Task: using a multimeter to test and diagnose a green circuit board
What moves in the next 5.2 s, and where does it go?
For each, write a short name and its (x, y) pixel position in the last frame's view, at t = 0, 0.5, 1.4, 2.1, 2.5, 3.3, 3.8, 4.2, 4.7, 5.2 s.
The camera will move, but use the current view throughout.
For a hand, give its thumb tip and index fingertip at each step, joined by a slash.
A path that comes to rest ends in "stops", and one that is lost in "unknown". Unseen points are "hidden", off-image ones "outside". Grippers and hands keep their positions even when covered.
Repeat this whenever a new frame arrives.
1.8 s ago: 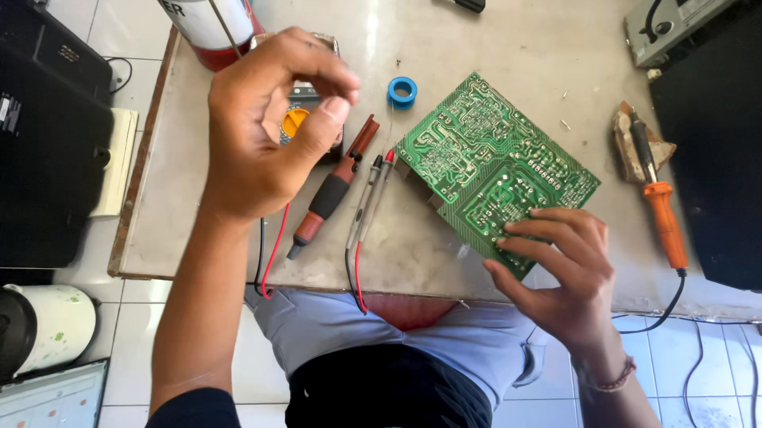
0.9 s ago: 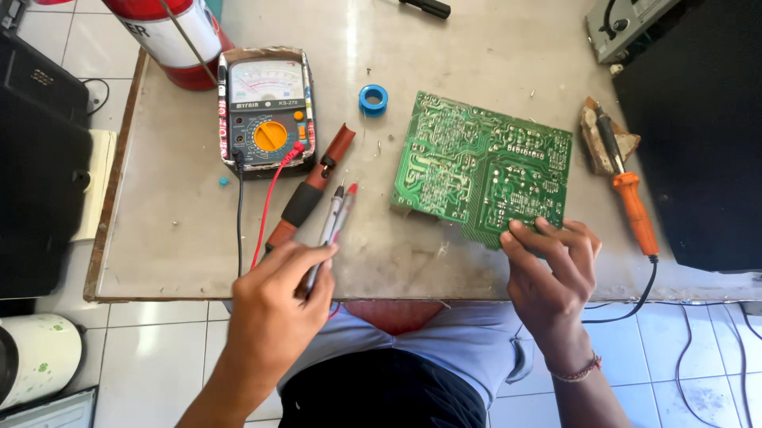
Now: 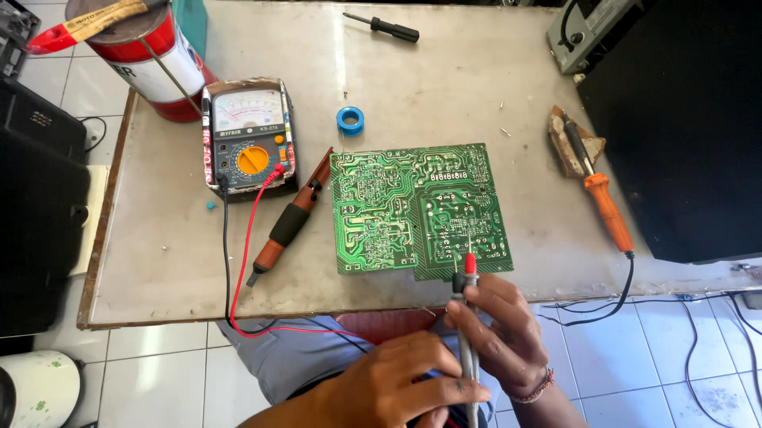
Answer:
black-tipped multimeter probe: (466, 345) (395, 317) (375, 303) (382, 305) (365, 316) (359, 222) (365, 249) stops
red-tipped multimeter probe: (473, 327) (518, 303) (516, 299) (504, 297) (522, 297) (545, 276) (540, 272) (532, 272) stops
left hand: (447, 418)/(487, 384) (419, 322)/(419, 324) (422, 267)/(420, 279) (429, 269)/(424, 275) (419, 286)/(414, 295) (418, 247)/(405, 230) (421, 249)/(405, 243) (418, 248)/(402, 242) stops
right hand: (452, 315)/(456, 305) (490, 285)/(494, 289) (466, 271)/(473, 264) (458, 265)/(464, 260) (468, 267)/(473, 263) (493, 256)/(495, 251) (491, 251)/(481, 249) (480, 254)/(473, 250) stops

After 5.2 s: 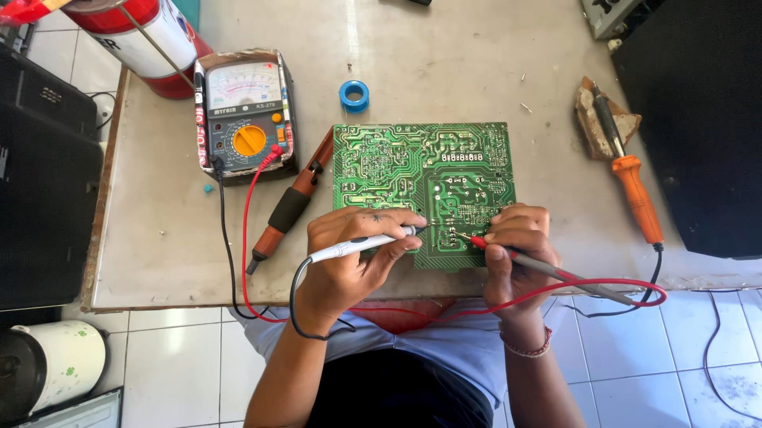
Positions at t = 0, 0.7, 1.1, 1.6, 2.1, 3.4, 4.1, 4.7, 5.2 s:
black-tipped multimeter probe: (362, 244) (369, 293) (394, 303) (395, 303) (393, 303) (393, 298) (391, 290) (393, 290) (368, 291)
left hand: (422, 239)/(405, 234) (433, 267)/(415, 264) (455, 279)/(440, 281) (447, 276)/(435, 278) (447, 275)/(434, 280) (447, 266)/(433, 271) (446, 264)/(429, 266) (447, 258)/(432, 263) (429, 257)/(409, 262)

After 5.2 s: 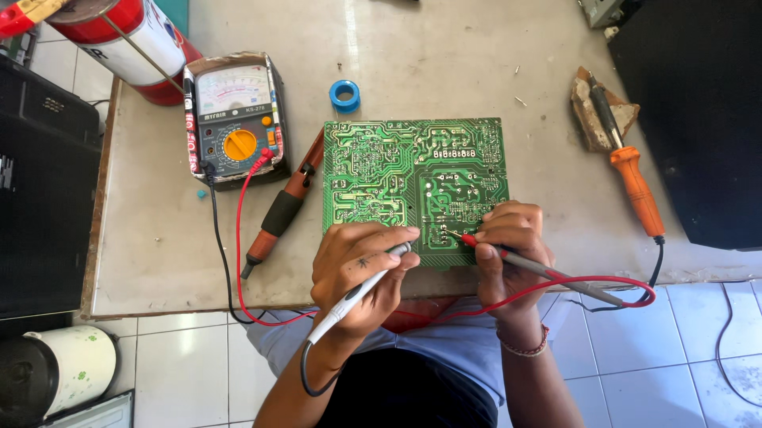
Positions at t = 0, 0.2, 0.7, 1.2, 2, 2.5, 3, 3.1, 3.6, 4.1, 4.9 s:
green circuit board: (416, 189) (416, 189) (416, 189) (416, 189) (417, 187) (419, 181) (420, 142) (418, 138) (412, 125) (405, 126) (405, 126)
black-tipped multimeter probe: (360, 292) (367, 286) (364, 284) (364, 284) (356, 284) (365, 235) (343, 136) (340, 128) (339, 112) (317, 164) (394, 221)
red-tipped multimeter probe: (542, 270) (542, 270) (541, 269) (542, 271) (536, 268) (547, 263) (532, 251) (526, 250) (514, 247) (517, 248) (501, 213)
left hand: (421, 257)/(401, 263) (424, 251)/(405, 255) (421, 251)/(401, 254) (419, 251)/(402, 257) (381, 244)/(380, 225) (403, 183)/(381, 176) (384, 102)/(359, 113) (378, 96)/(362, 107) (365, 84)/(351, 97) (353, 129)/(324, 91) (434, 216)/(430, 194)
right hand: (480, 244)/(476, 241) (481, 244)/(476, 239) (479, 245)/(476, 240) (482, 244)/(477, 240) (513, 227)/(504, 215) (520, 249)/(545, 220) (497, 226)/(521, 200) (491, 225)/(510, 198) (476, 223)/(489, 201) (477, 223)/(492, 198) (480, 178)/(483, 178)

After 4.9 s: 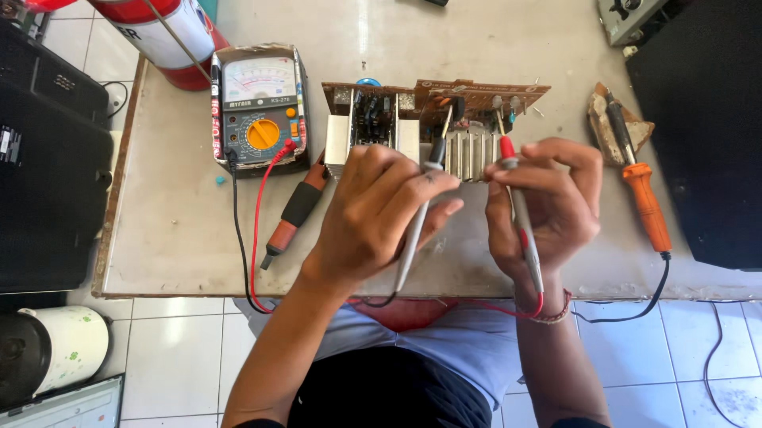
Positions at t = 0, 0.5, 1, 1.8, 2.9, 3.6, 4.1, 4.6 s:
red-tipped multimeter probe: (522, 214) (506, 206) (501, 215) (475, 205) (475, 206) (494, 221) (496, 211) (501, 193)
left hand: (460, 211)/(455, 190) (445, 200)/(448, 157) (454, 180)/(438, 175) (443, 163)/(444, 166) (439, 166)/(438, 172) (449, 171)/(455, 168) stops
right hand: (502, 178)/(506, 178) (488, 166)/(479, 180) (467, 175)/(479, 169) (457, 164)/(462, 160) (455, 164)/(460, 163) (471, 179)/(477, 179) (466, 168)/(477, 168) (463, 152)/(474, 154)

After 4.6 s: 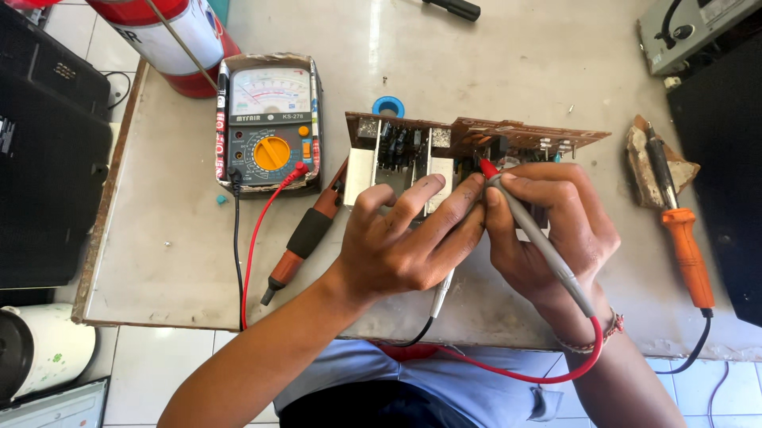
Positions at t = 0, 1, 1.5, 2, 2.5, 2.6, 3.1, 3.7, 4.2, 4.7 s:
green circuit board: (464, 155) (464, 155) (464, 155) (464, 155) (464, 155) (464, 155) (464, 155) (464, 155) (461, 151) (462, 172)
black-tipped multimeter probe: (452, 257) (454, 258) (437, 256) (422, 245) (420, 244) (420, 244) (406, 251) (331, 197) (260, 237) (249, 230)
red-tipped multimeter probe: (538, 237) (539, 245) (606, 250) (553, 253) (545, 242) (545, 242) (562, 267) (563, 244) (549, 240) (572, 245)
left hand: (478, 209)/(484, 203) (478, 210)/(482, 201) (465, 220)/(469, 228) (456, 205)/(454, 214) (449, 198)/(451, 206) (447, 198)/(453, 206) (451, 219)/(439, 220) (342, 184)/(350, 168) (291, 216)/(303, 193) (277, 213)/(301, 203)
right hand: (497, 187)/(509, 190) (497, 187)/(508, 194) (603, 197)/(603, 189) (550, 198)/(544, 215) (532, 186)/(540, 198) (531, 187)/(539, 197) (538, 210)/(551, 209) (541, 174)/(599, 147) (531, 178)/(571, 150) (531, 171)/(565, 166)

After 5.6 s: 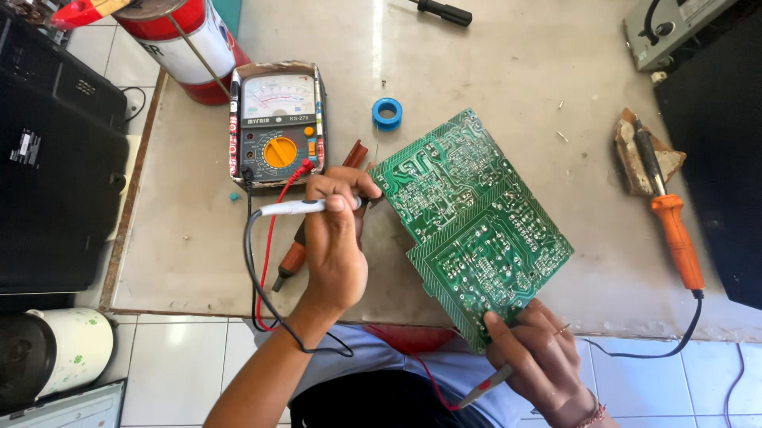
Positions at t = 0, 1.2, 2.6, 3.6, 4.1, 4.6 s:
green circuit board: (472, 226) (445, 239) stops
black-tipped multimeter probe: (312, 206) (303, 231) (312, 247) stops
red-tipped multimeter probe: (506, 370) (643, 348) (581, 277) (568, 299) (623, 297) (586, 335)
left hand: (326, 197)/(349, 206) (348, 220)/(335, 220) (360, 226)/(351, 232) stops
right hand: (499, 326)/(492, 313) (590, 291)/(608, 285) (544, 250)/(565, 248) (547, 270)/(556, 265) (561, 281)/(545, 276) (534, 309)/(518, 304)

